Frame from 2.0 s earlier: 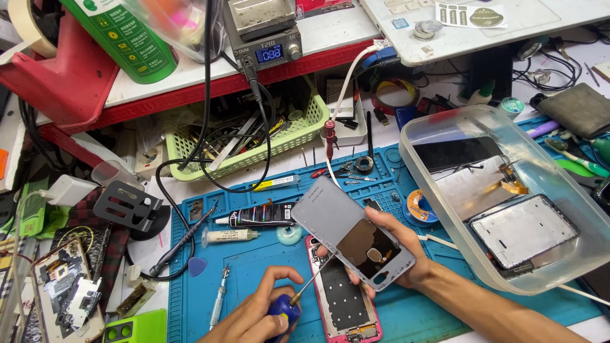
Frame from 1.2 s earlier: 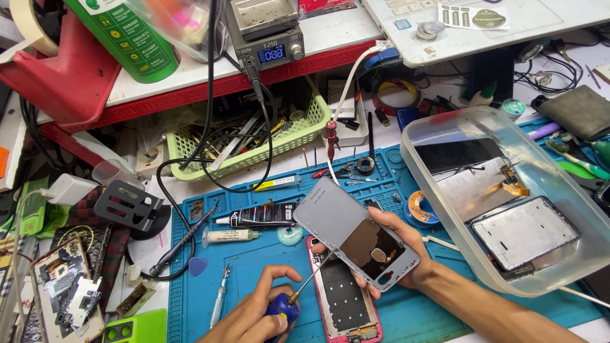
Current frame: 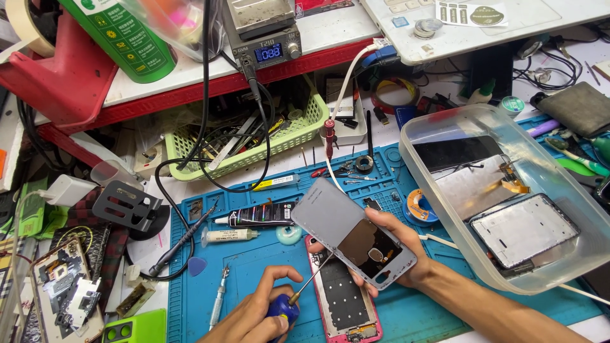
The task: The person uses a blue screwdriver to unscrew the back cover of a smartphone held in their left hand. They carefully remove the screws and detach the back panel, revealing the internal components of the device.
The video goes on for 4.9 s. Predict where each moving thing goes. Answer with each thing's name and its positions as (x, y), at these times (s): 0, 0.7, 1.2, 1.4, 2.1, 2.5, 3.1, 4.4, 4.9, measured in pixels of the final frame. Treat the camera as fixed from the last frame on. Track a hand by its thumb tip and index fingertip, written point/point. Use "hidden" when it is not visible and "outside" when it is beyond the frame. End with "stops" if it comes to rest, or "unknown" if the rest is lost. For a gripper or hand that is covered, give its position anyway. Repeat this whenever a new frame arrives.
blue-handled screwdriver: (295, 299) (294, 298) (294, 297) (294, 297) (294, 299) (293, 298) (289, 295) (287, 291) (285, 289)
right hand: (369, 211)/(319, 227) (368, 212)/(317, 227) (368, 210)/(318, 225) (368, 210)/(318, 227) (369, 212)/(320, 228) (370, 215)/(322, 227) (369, 220)/(322, 235) (366, 231)/(325, 228) (366, 231)/(319, 214)

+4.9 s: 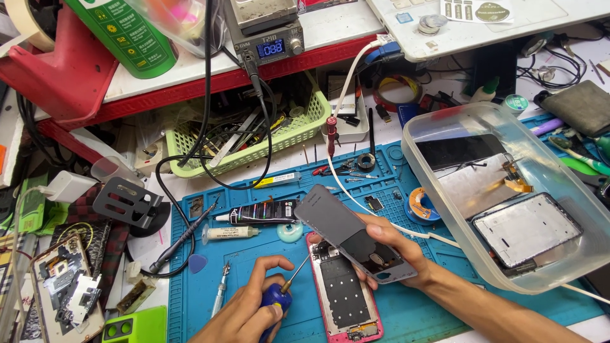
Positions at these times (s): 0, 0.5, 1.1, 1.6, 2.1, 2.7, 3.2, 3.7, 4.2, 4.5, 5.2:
right hand: (368, 228)/(321, 211) (370, 219)/(326, 224) (369, 219)/(320, 235) (369, 217)/(319, 228) (369, 217)/(320, 225) (372, 216)/(322, 230) (367, 224)/(322, 222) (367, 225)/(322, 223) (370, 216)/(320, 227) (369, 217)/(320, 233) (371, 214)/(320, 224)

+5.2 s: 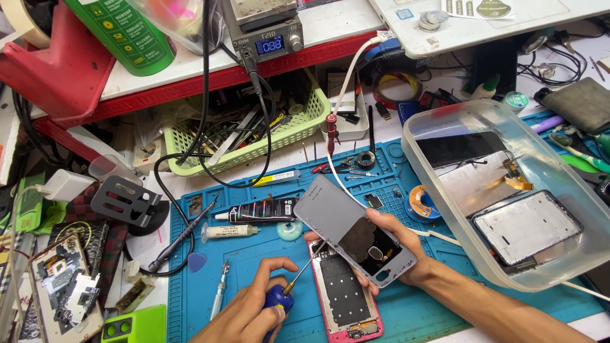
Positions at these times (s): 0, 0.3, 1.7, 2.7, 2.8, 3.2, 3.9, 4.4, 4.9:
right hand: (370, 212)/(320, 222) (370, 213)/(320, 228) (365, 226)/(326, 226) (365, 215)/(319, 222) (366, 215)/(319, 216) (364, 220)/(319, 210) (364, 223)/(321, 213) (362, 223)/(321, 201) (362, 218)/(322, 215)

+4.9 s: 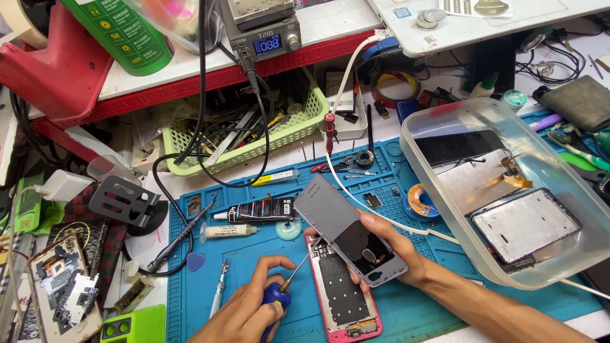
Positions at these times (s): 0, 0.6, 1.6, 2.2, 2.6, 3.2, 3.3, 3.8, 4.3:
left hand: (280, 304)/(299, 272) (280, 304)/(300, 275) (279, 302)/(299, 273) (280, 302)/(300, 274) (282, 301)/(301, 275) (288, 309)/(305, 282) stops
right hand: (361, 216)/(321, 214) (361, 220)/(321, 217) (362, 216)/(317, 208) (361, 218)/(317, 209) (361, 216)/(322, 216) (365, 209)/(321, 224) (366, 209)/(319, 223) (365, 205)/(318, 223) (365, 204)/(316, 210)

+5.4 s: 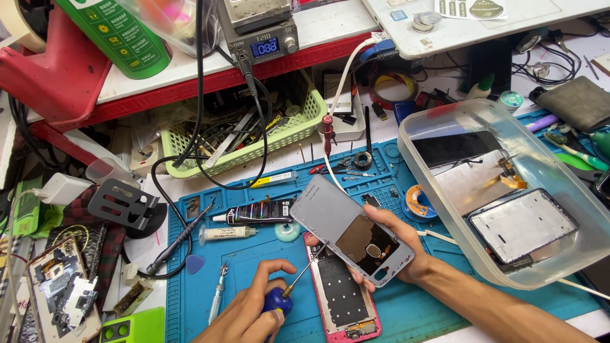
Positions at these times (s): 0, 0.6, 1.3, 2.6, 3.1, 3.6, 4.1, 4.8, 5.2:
blue-handled screwdriver: (288, 292) (285, 290) (282, 286) (278, 284) (276, 282) (273, 280) (281, 286) stops
left hand: (281, 310)/(299, 276) (279, 309)/(297, 273) (274, 307)/(294, 270) (271, 303)/(291, 265) (270, 304)/(287, 264) (268, 299)/(285, 262) (271, 307)/(293, 268) stops
right hand: (364, 204)/(311, 216) (366, 206)/(316, 222) (369, 208)/(321, 228) (373, 210)/(328, 236) (375, 210)/(328, 232) (378, 209)/(324, 224) (378, 211)/(332, 233) (377, 214)/(331, 233) (376, 212)/(327, 231)

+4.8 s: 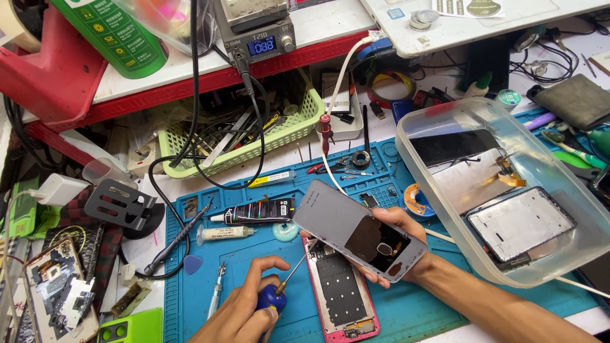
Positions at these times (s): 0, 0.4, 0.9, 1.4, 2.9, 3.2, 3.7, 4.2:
right hand: (375, 213)/(329, 232) (374, 211)/(325, 230) (373, 211)/(320, 224) stops

